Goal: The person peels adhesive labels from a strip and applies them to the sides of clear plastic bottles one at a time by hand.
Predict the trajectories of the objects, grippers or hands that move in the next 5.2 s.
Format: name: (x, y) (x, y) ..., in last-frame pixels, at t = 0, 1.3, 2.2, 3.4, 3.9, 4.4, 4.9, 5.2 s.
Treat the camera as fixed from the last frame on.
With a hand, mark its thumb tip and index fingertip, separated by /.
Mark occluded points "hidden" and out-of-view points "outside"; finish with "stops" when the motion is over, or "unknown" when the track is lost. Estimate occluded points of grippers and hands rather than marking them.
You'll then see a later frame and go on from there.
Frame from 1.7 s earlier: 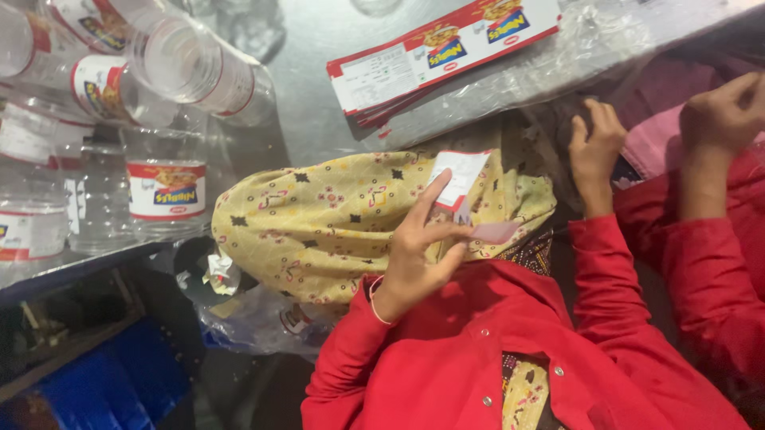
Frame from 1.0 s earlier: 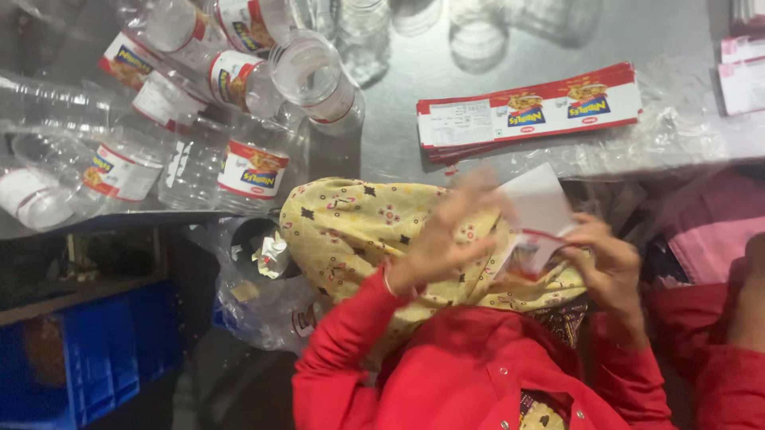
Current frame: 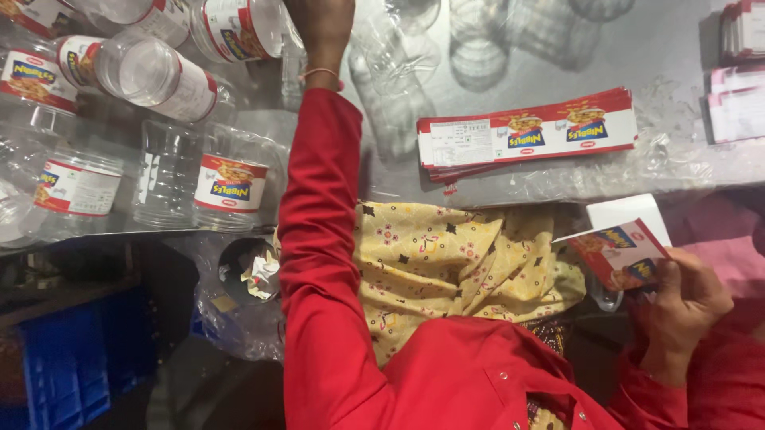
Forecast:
red and white Nibbles label: (619, 248) (523, 379) (531, 263) (408, 203) hidden hidden hidden hidden
clear plastic jar: (385, 78) (519, 372) (548, 262) (390, 210) (269, 100) stops
red and white Nibbles label: (526, 134) (526, 134) (526, 134) (526, 134) (519, 132) (508, 114) (516, 110) (581, 113)
left hand: (371, 6)/outside (498, 372)/(490, 351) (505, 310)/(489, 268) (410, 254)/(391, 224) (437, 149)/(422, 112) (441, 144)/(424, 116) (494, 183)/(493, 146) (507, 169)/(491, 107)
right hand: (664, 268)/(663, 264) (541, 370)/(552, 320) (541, 304)/(601, 304) (514, 248)/(561, 214) (470, 161)/(469, 151) (497, 140)/(497, 126) (507, 129)/(513, 130) (581, 143)/(590, 141)

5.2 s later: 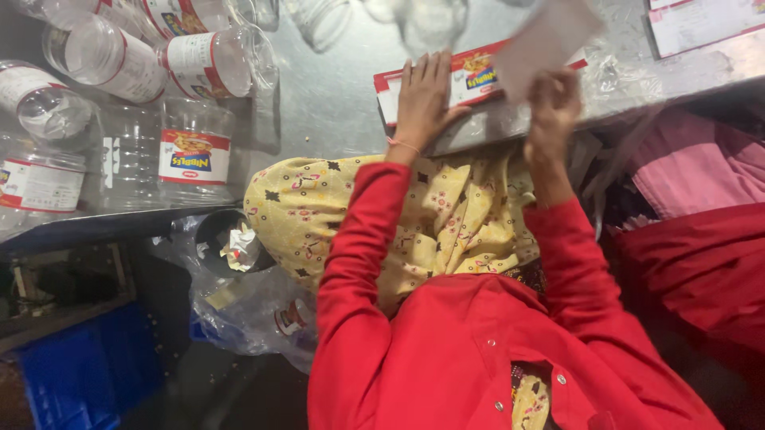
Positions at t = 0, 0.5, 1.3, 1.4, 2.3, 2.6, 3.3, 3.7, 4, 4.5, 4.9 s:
red and white Nibbles label: (540, 50) (509, 203) (497, 181) (492, 192) (435, 185) (480, 188) (491, 186) (489, 166) (507, 212) (547, 178) (551, 172)
left hand: (473, 115)/(449, 51) (472, 116)/(451, 55) (506, 243)/(507, 232) (502, 249)/(501, 239) (392, 221)/(369, 192) (485, 247)/(487, 229) (489, 244)/(485, 235) (455, 242)/(471, 236) (491, 248)/(507, 242) outside outside
right hand: (541, 75)/(549, 72) (513, 226)/(516, 218) (524, 231)/(522, 218) (507, 238)/(510, 225) (487, 214)/(497, 209) (488, 254)/(503, 217) (519, 217)/(514, 219) (594, 152)/(610, 135) (508, 235)/(510, 208) (588, 196)/(590, 191) (588, 189)/(586, 185)

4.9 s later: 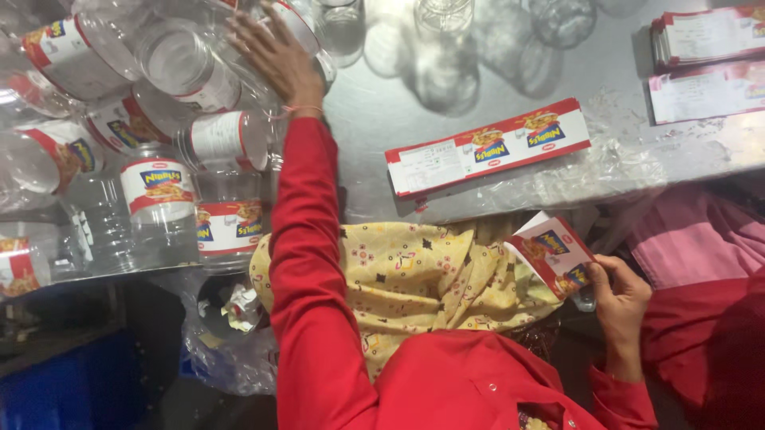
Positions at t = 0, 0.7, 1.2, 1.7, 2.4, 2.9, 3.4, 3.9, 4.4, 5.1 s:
red and white Nibbles label: (552, 253) (675, 334) (488, 400) (497, 398) (487, 250) (489, 274) (473, 275) (241, 392) hidden hidden
clear plastic jar: hidden (500, 240) (488, 368) (500, 393) (495, 250) (492, 275) (472, 276) (211, 404) hidden hidden
red and white Nibbles label: (488, 148) (488, 148) (488, 148) (488, 148) (488, 148) (488, 148) (488, 148) (488, 148) (487, 149) (457, 279)
left hand: (304, 50)/outside (467, 234)/(458, 224) (473, 383)/(465, 367) (464, 396)/(471, 371) (475, 293)/(457, 262) (455, 297)/(456, 266) (471, 314)/(456, 283) (241, 400)/(219, 384) (315, 345)/(304, 349) (462, 288)/(464, 277)
right hand: (590, 265)/(589, 261) (722, 323)/(698, 323) (506, 386)/(512, 338) (505, 352)/(500, 303) (506, 300)/(531, 295) (494, 312)/(506, 307) (479, 302)/(534, 253) (460, 203)/(474, 174) (464, 175)/(467, 168) (477, 298)/(491, 273)

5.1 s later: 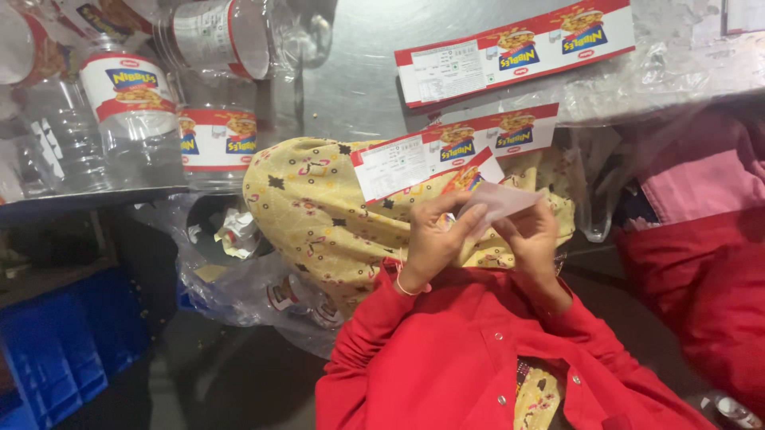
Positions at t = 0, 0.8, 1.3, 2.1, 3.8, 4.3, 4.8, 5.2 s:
red and white Nibbles label: (484, 193) (481, 215) (449, 189) (539, 206) (723, 243) (504, 327) (521, 330) (561, 264)
clear plastic jar: hidden hidden hidden hidden hidden (512, 293) (521, 316) (612, 293)
left hand: (482, 208)/(484, 197) (471, 235)/(478, 223) (486, 246)/(446, 175) (529, 265)/(524, 252) unknown
right hand: (494, 220)/(510, 194) (652, 253)/(626, 233) (511, 236)/(536, 191) (537, 225)/(525, 218) (672, 210)/(691, 189) (528, 314)/(538, 267) (543, 287)/(550, 250) (558, 265)/(568, 229)

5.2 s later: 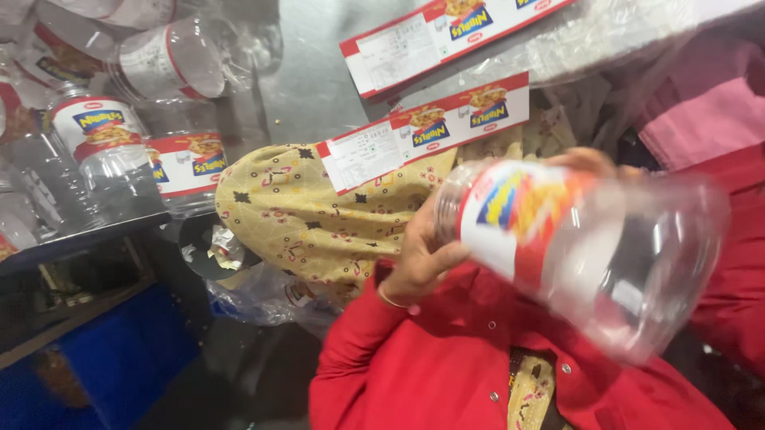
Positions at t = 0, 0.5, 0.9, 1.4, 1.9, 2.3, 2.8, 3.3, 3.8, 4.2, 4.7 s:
red and white Nibbles label: (520, 221) (485, 168) (455, 204) hidden hidden hidden hidden hidden hidden hidden hidden
clear plastic jar: (574, 245) (488, 168) (439, 209) hidden hidden hidden hidden hidden hidden hidden hidden
red and white Nibbles label: (426, 131) (426, 131) (426, 131) (427, 127) (423, 198) (418, 202) (413, 197) (436, 195) (425, 175) (448, 169) (444, 179)
left hand: (475, 251)/(474, 188) (447, 213)/(443, 181) (431, 255)/(415, 224) (305, 299)/(290, 294) (393, 241)/(372, 210) (453, 231)/(452, 217) (458, 230)/(457, 227) (423, 236)/(432, 224) (450, 220)/(435, 188) (463, 214)/(463, 200) (449, 220)/(455, 203)
right hand: (525, 222)/(535, 182) (490, 219)/(507, 214) (472, 198)/(521, 156) (373, 173)/(366, 150) (438, 229)/(441, 196) (478, 223)/(485, 212) (471, 222)/(473, 215) (486, 229)/(491, 197) (465, 229)/(481, 178) (468, 210)/(471, 200) (593, 104)/(598, 101)

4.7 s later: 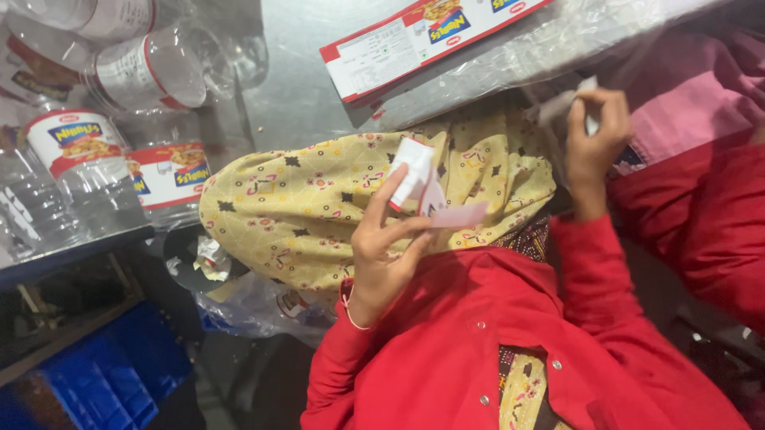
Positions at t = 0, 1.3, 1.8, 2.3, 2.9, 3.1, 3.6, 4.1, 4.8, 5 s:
red and white Nibbles label: (428, 191) (481, 220) (614, 33) (618, 51) (481, 301) (485, 298) (488, 305) (513, 164) (474, 167) (473, 220)
clear plastic jar: hidden hidden hidden outside (475, 284) (478, 284) (479, 295) (543, 153) (479, 167) (461, 217)
left hand: (433, 236)/(438, 220) (463, 230)/(476, 210) outside outside (457, 281)/(456, 246) (464, 295)/(461, 256) (439, 311)/(462, 276) (478, 222)/(458, 170) (445, 231)/(435, 176) (452, 252)/(427, 247)
right hand: (572, 107)/(576, 104) (506, 204)/(502, 191) (608, 51)/(589, 28) (603, 38)/(588, 39) (496, 289)/(489, 241) (503, 291)/(504, 246) (494, 241)/(487, 197) (557, 194)/(598, 175) (480, 199)/(501, 190) (491, 197)/(540, 118)

